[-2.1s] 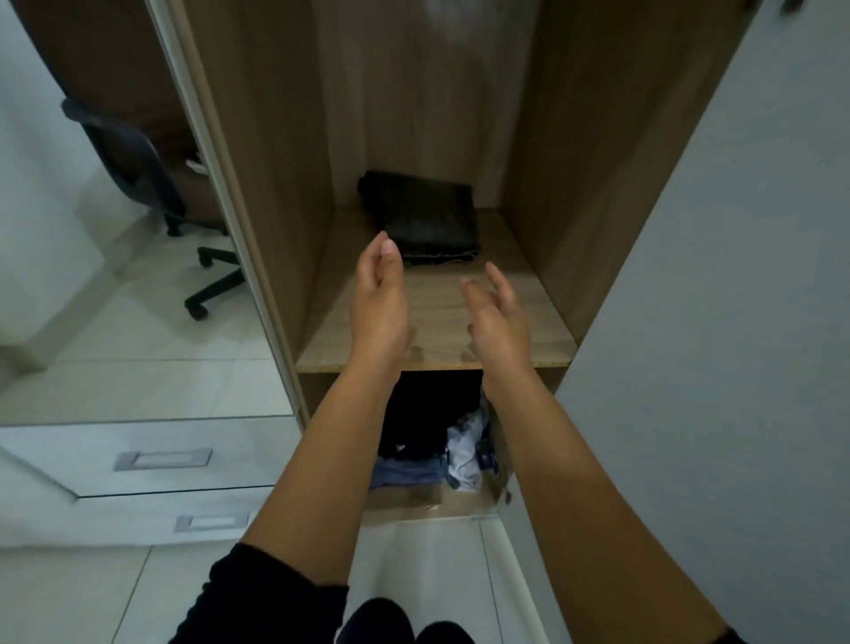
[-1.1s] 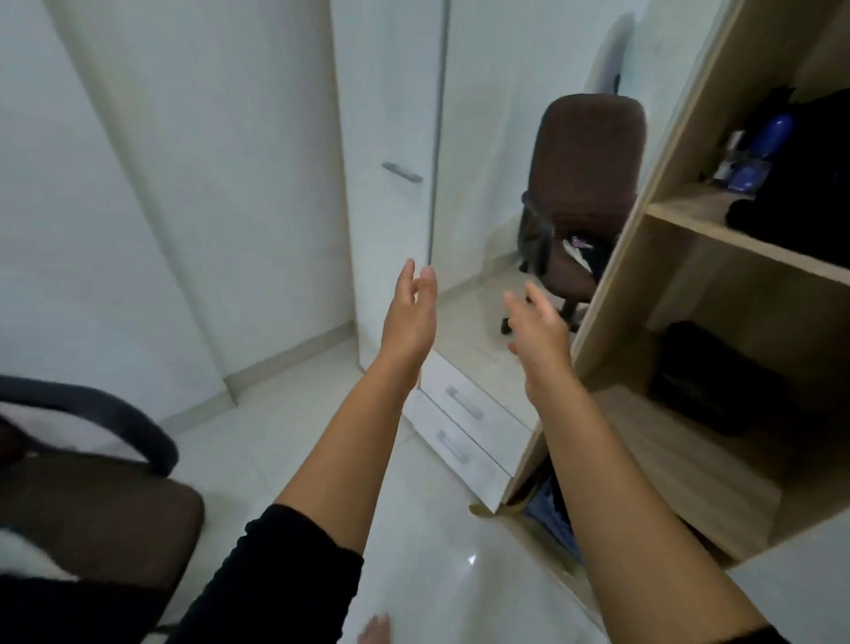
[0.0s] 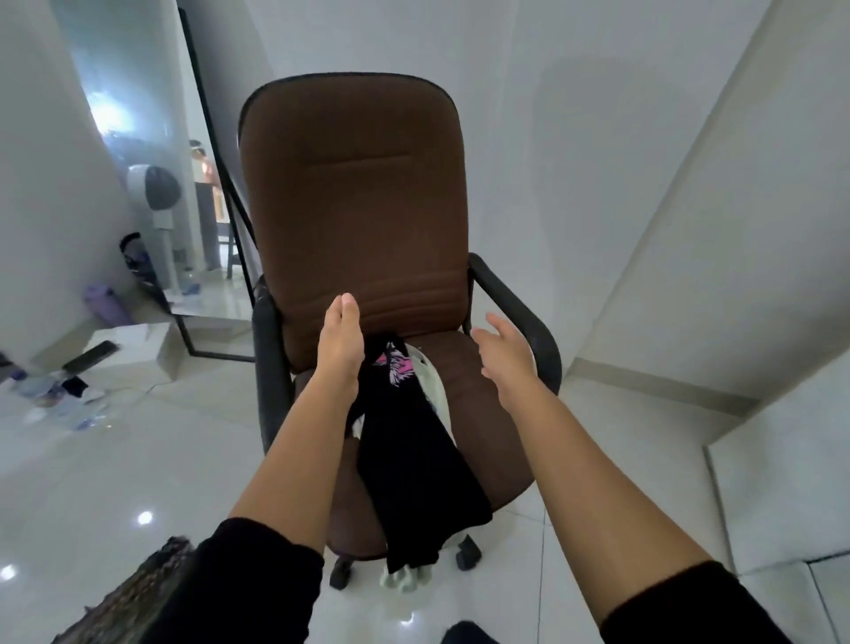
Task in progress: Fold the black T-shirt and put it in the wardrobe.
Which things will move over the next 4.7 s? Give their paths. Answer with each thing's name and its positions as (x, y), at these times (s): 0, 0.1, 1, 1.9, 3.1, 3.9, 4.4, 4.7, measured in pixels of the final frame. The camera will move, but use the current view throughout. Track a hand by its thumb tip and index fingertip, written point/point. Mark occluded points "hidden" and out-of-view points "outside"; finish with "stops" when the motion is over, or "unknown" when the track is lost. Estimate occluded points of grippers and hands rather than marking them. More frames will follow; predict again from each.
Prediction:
black T-shirt with cat print: (414, 458) (414, 458) (404, 460) (399, 410) (492, 247) (508, 254) (472, 264) (519, 276)
left hand: (345, 296)/(341, 296) (342, 297)/(337, 301) (357, 357)/(338, 361) (320, 302)/(316, 303) (406, 12)/(382, 28) (492, 98)/(481, 75) (495, 41)/(526, 54) (444, 106)/(494, 68)
right hand: (478, 328)/(487, 312) (459, 329)/(467, 315) (393, 341)/(397, 335) (409, 321)/(413, 321) (583, 151)/(563, 143) (559, 72)/(525, 51) (536, 122)/(533, 112) (556, 102)/(570, 88)

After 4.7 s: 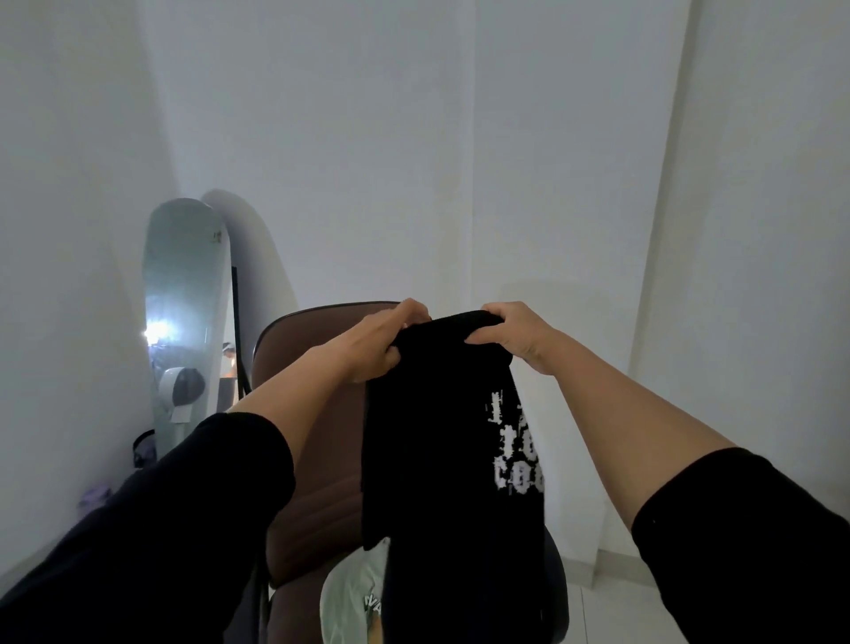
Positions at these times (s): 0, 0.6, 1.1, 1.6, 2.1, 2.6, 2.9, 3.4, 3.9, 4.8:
black T-shirt with cat print: (454, 478) (466, 467) (452, 474) (402, 435) (449, 562) outside outside (427, 563) (427, 641) outside
left hand: (388, 348)/(422, 323) (381, 355)/(419, 355) (409, 341)/(402, 337) (373, 302)/(376, 290) (368, 393)/(381, 375) (359, 540)/(400, 556) (365, 535)/(409, 537) (391, 447)/(403, 445) (400, 552)/(406, 547) (408, 568)/(405, 554)
right hand: (467, 341)/(473, 334) (516, 355)/(477, 357) (499, 335)/(455, 335) (486, 339)/(454, 314) (509, 400)/(472, 371) (546, 549)/(496, 519) (524, 531)/(480, 510) (471, 447)/(450, 436) (451, 548)/(444, 539) (453, 568)/(453, 554)

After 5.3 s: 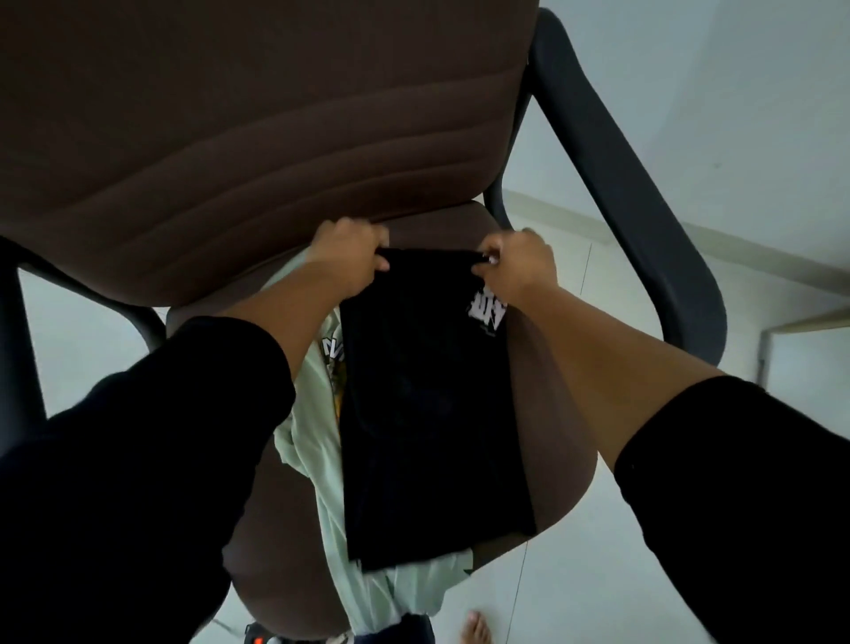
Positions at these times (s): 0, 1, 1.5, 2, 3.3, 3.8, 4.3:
black T-shirt with cat print: (430, 405) (434, 462) (431, 452) (510, 529) hidden outside outside
left hand: (383, 256)/(383, 238) (418, 497)/(380, 437) (420, 487)/(389, 391) (482, 569)/(445, 431) unknown
right hand: (476, 262)/(476, 251) (472, 501)/(492, 437) (450, 484)/(462, 411) (536, 553)/(564, 458) unknown

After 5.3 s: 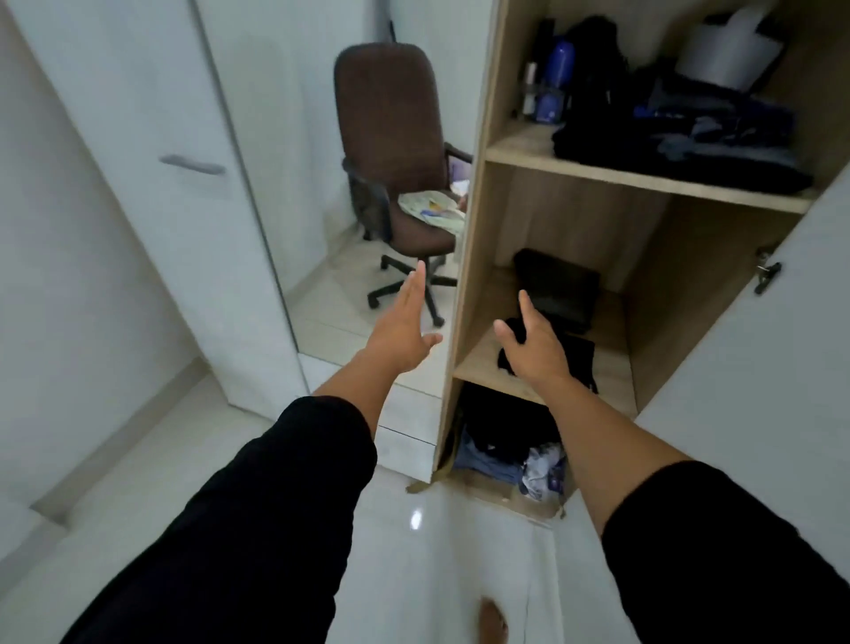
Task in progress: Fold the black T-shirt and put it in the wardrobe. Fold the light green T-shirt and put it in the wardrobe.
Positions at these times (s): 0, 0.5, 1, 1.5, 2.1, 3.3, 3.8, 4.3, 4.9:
left hand: (439, 332)/(416, 258) (35, 422)/outside unknown
right hand: (496, 319)/(522, 290) (184, 325)/(202, 272) outside outside outside outside unknown

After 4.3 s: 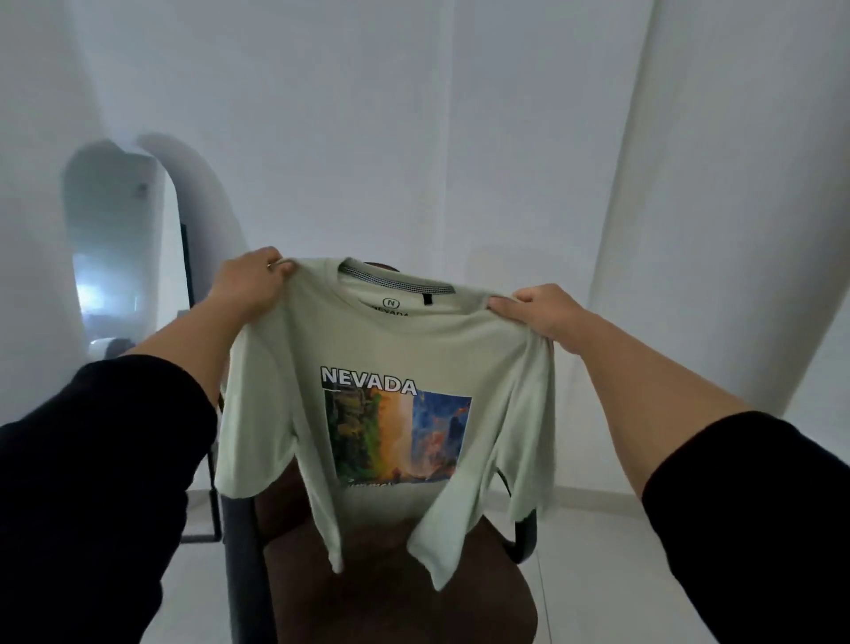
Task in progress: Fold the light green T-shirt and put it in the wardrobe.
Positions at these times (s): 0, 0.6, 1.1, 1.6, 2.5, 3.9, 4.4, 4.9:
light green Nevada T-shirt: (392, 405) (491, 408) (527, 384) (517, 399) (574, 462) (518, 555) outside outside
left hand: (290, 260)/(280, 271) (493, 294)/(473, 307) (437, 272)/(477, 267) (406, 274)/(445, 260) (430, 351)/(457, 363) (412, 363)/(445, 376) (423, 436)/(419, 405) (420, 444)/(424, 419)
right hand: (487, 302)/(508, 323) (487, 266)/(478, 243) (492, 320)/(487, 284) (509, 271)/(505, 280) (558, 282)/(540, 285) (597, 333)/(543, 337) (575, 346)/(522, 350) (593, 347)/(534, 359)

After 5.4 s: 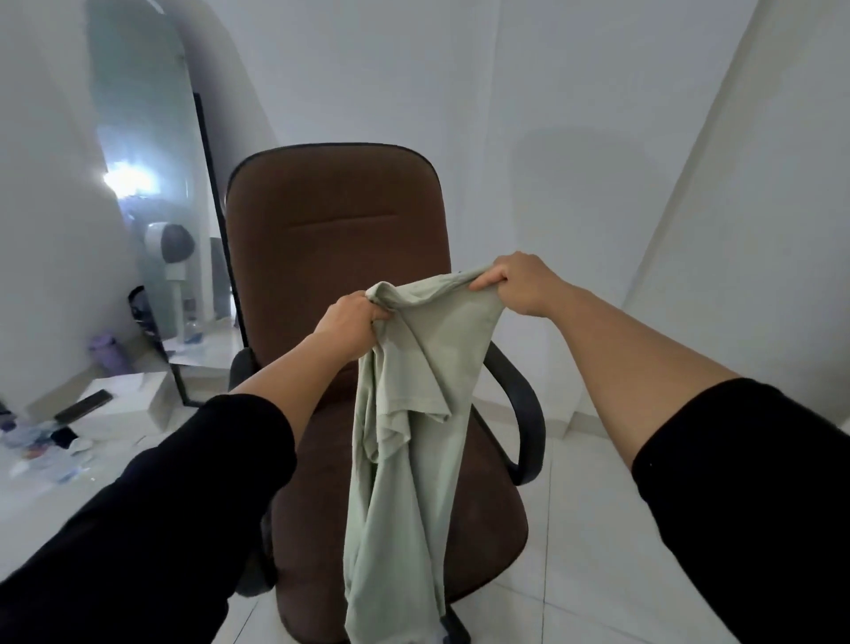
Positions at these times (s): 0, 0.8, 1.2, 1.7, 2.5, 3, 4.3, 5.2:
light green Nevada T-shirt: (409, 445) (396, 472) (397, 475) (397, 469) (395, 452) (399, 483) (631, 592) hidden
left hand: (371, 324)/(394, 314) (368, 483)/(377, 490) (372, 408)/(358, 405) (384, 395)/(369, 391) (367, 429)/(370, 421) (393, 482)/(372, 456) (626, 583)/(611, 486) unknown
right hand: (511, 280)/(473, 282) (434, 473)/(422, 475) (425, 403)/(431, 392) (421, 395)/(428, 381) (438, 417)/(429, 412) (405, 495)/(427, 461) (645, 592)/(694, 550) unknown

